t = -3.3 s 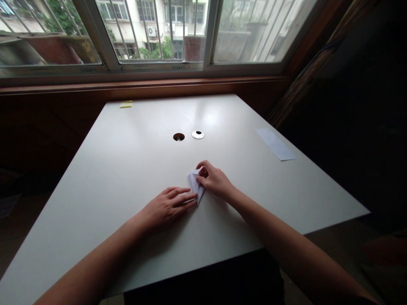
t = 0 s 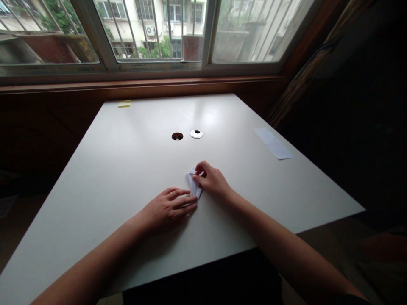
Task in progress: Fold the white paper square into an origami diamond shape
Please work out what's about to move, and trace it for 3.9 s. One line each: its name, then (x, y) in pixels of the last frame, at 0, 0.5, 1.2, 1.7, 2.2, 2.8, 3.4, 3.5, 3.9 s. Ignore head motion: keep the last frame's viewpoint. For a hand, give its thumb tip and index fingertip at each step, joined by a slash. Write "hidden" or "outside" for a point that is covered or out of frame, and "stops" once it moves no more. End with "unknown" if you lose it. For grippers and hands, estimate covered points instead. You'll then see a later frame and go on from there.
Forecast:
folded white origami paper: (194, 183) (194, 183) (194, 182) (191, 179) (188, 181) (183, 182) (181, 189) stops
left hand: (186, 215)/(198, 207) (186, 210)/(198, 198) (187, 208)/(200, 196) (188, 204)/(199, 194) (183, 203)/(193, 196) (177, 197)/(187, 190) (177, 192)/(176, 188) (177, 191)/(176, 191) (176, 188)/(176, 191)
right hand: (196, 178)/(197, 173) (196, 177)/(195, 171) (200, 176)/(199, 175) (199, 178)/(197, 177) (195, 182)/(191, 184) (191, 203)/(191, 192) (195, 200)/(187, 190) stops

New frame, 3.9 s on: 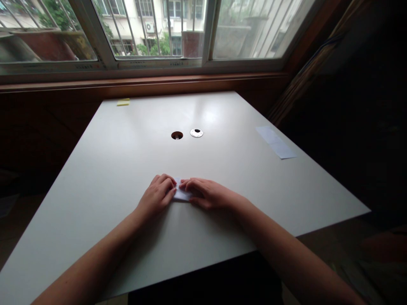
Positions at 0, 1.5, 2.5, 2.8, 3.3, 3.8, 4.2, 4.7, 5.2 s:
folded white origami paper: (179, 191) (171, 187) (176, 181) stops
left hand: (175, 189)/(175, 192) (164, 183)/(167, 178) (171, 193)/(181, 186) (171, 192)/(181, 185) (169, 192)/(179, 184) (167, 191)/(178, 183) (168, 192)/(178, 183) (171, 194)/(179, 182) (176, 193)/(178, 181)
right hand: (193, 202)/(185, 192) (188, 204)/(177, 199) (198, 189)/(192, 190) (198, 187)/(191, 186) (194, 194)/(186, 192) (193, 199)/(182, 195) stops

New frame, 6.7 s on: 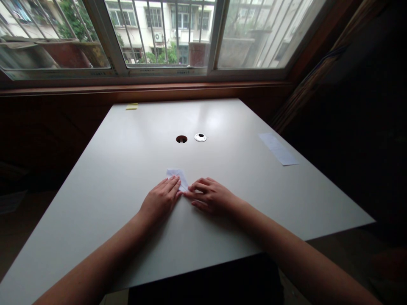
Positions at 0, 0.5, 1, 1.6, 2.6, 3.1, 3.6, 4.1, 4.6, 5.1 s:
left hand: (181, 194)/(183, 182) (181, 193)/(183, 182) (180, 193)/(182, 185) (174, 187)/(176, 178) (172, 182)/(172, 181) (178, 200)/(186, 192) (180, 199)/(186, 189) (171, 194)/(175, 189) (166, 187)/(168, 189) (170, 185)/(166, 186)

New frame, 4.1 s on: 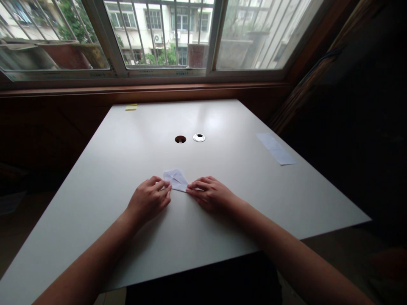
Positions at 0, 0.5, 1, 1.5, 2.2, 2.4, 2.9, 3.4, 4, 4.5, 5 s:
folded white origami paper: (176, 180) (176, 181) (176, 181) (176, 181) (178, 182) (179, 182) (180, 187) (178, 190) stops
left hand: (169, 193)/(174, 188) (164, 186)/(167, 188) (169, 184)/(165, 185) (166, 183)/(169, 179) (176, 199)/(180, 180) (175, 196)/(180, 180) (177, 194)/(176, 187) (175, 191)/(174, 191) stops
right hand: (196, 199)/(185, 191) (196, 199)/(185, 191) (196, 198)/(185, 192) (196, 198)/(185, 191) (198, 197)/(190, 194) (200, 193)/(194, 193) (197, 200)/(188, 195) (196, 204)/(185, 201) (194, 208)/(181, 203) (188, 209)/(179, 202) (189, 208)/(184, 208)

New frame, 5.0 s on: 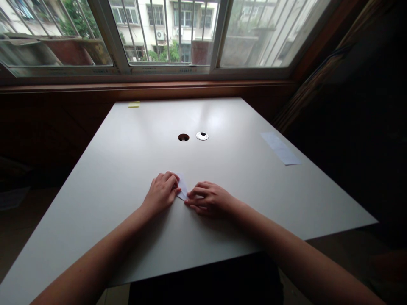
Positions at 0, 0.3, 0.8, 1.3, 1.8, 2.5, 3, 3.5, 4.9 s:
folded white origami paper: (181, 188) (179, 186) (178, 185) (183, 183) (184, 182) (183, 186) (182, 182) (182, 172) (174, 184)
left hand: (178, 189)/(177, 188) (176, 184)/(176, 172) (166, 176)/(171, 167) (177, 191)/(185, 187) (178, 189)/(180, 187) (177, 187)/(178, 181) (175, 174)/(177, 169) (182, 185)/(184, 183) (176, 183)/(173, 186)
right hand: (193, 207)/(188, 207) (195, 208)/(189, 207) (197, 207)/(192, 207) (202, 199)/(194, 195) (201, 196)/(193, 188) (203, 188)/(199, 180) (200, 186)/(197, 181) (200, 180)/(198, 175) (182, 177)/(185, 181)

